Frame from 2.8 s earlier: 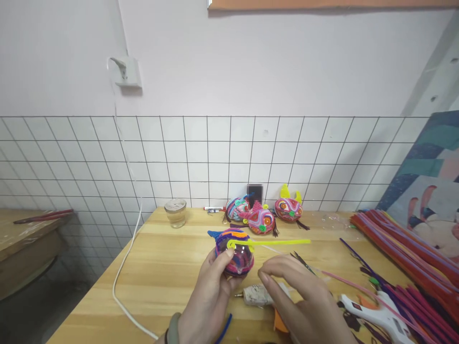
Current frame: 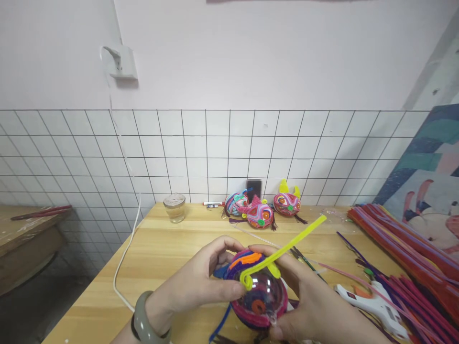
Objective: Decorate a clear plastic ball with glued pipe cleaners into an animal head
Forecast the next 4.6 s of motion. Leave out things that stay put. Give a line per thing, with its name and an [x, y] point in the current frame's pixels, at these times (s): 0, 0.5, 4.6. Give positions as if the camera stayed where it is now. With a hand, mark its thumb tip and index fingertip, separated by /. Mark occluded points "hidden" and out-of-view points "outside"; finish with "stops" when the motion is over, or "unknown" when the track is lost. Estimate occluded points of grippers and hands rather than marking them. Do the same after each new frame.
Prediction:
clear plastic ball decorated with pipe cleaners: [256, 290] [253, 300] [228, 259]
yellow pipe cleaner with coiled end: [280, 252] [278, 262] [256, 244]
left hand: [248, 287]/[249, 257] [239, 312]/[246, 256] [236, 277]/[240, 243]
right hand: [266, 335]/[247, 247] outside/[243, 256] unknown

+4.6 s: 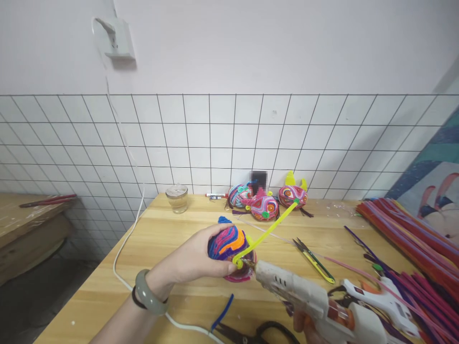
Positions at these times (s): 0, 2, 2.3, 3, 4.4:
clear plastic ball decorated with pipe cleaners: [232, 251] [233, 251] [233, 251] [224, 241] [237, 256]
yellow pipe cleaner with coiled end: [263, 237] [258, 229] [258, 229] [247, 217] [254, 260]
left hand: [241, 271]/[245, 236] [238, 263]/[240, 231] [238, 262]/[240, 231] [230, 248]/[231, 222] [247, 273]/[247, 240]

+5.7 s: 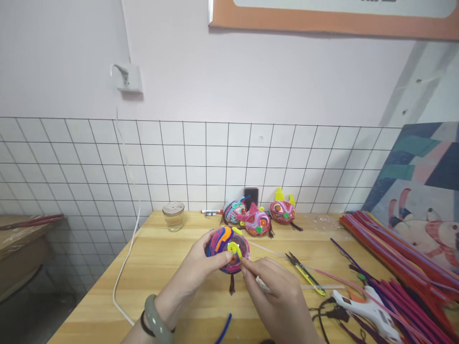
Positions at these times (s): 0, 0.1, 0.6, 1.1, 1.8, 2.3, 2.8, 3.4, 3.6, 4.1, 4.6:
right hand: [248, 269]/[239, 266] [246, 266]/[237, 263] [252, 261]/[241, 262] [249, 267]/[237, 266] [247, 267]/[236, 267] [249, 266]/[238, 267] [250, 263]/[240, 263] [250, 264]/[240, 263] [250, 263]/[240, 264] [253, 262]/[243, 261] [253, 260]/[243, 254]

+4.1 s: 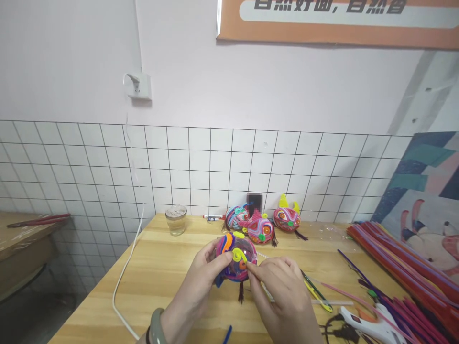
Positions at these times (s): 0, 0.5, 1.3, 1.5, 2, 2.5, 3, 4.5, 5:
left hand: [235, 251]/[235, 238] [236, 250]/[233, 238] [237, 251]/[233, 235] [239, 255]/[232, 236] [238, 256]/[230, 237] [237, 256]/[232, 240] [236, 256]/[231, 240] [240, 256]/[225, 237] [240, 256]/[228, 239]
right hand: [256, 271]/[245, 270] [255, 270]/[245, 263] [258, 272]/[244, 265] [257, 274]/[244, 268] [253, 277]/[240, 269] [252, 278]/[240, 269] [250, 276]/[240, 276] stops

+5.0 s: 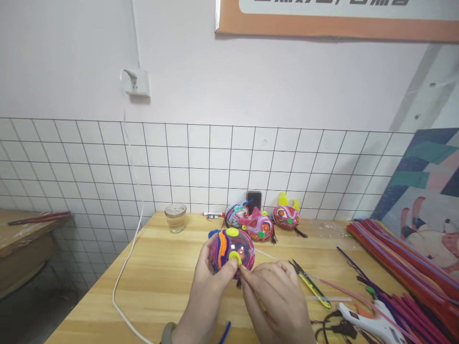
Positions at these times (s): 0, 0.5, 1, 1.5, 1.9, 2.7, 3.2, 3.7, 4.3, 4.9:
left hand: [238, 254]/[226, 236] [236, 254]/[229, 240] [234, 252]/[231, 237] [226, 244]/[230, 238] [229, 245]/[228, 241] [231, 246]/[225, 239] [229, 243]/[226, 240] [228, 247]/[215, 234] [226, 249]/[216, 229] [229, 249]/[223, 230]

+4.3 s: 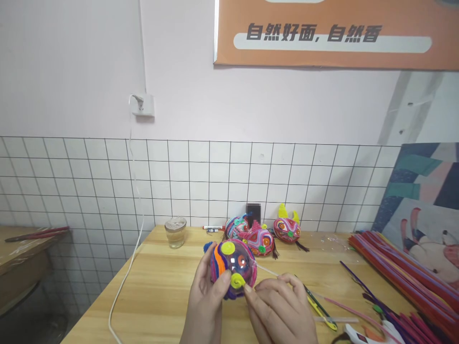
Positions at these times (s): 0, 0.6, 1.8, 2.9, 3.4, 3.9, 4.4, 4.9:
yellow pipe cleaner with coiled end: [238, 281] [238, 274] [238, 271] stops
left hand: [226, 265]/[216, 245] [229, 265]/[223, 245] [231, 267]/[221, 247] [231, 266]/[223, 250] [231, 266]/[231, 254] [231, 267]/[235, 259] [237, 272]/[235, 258] [236, 271]/[235, 259]

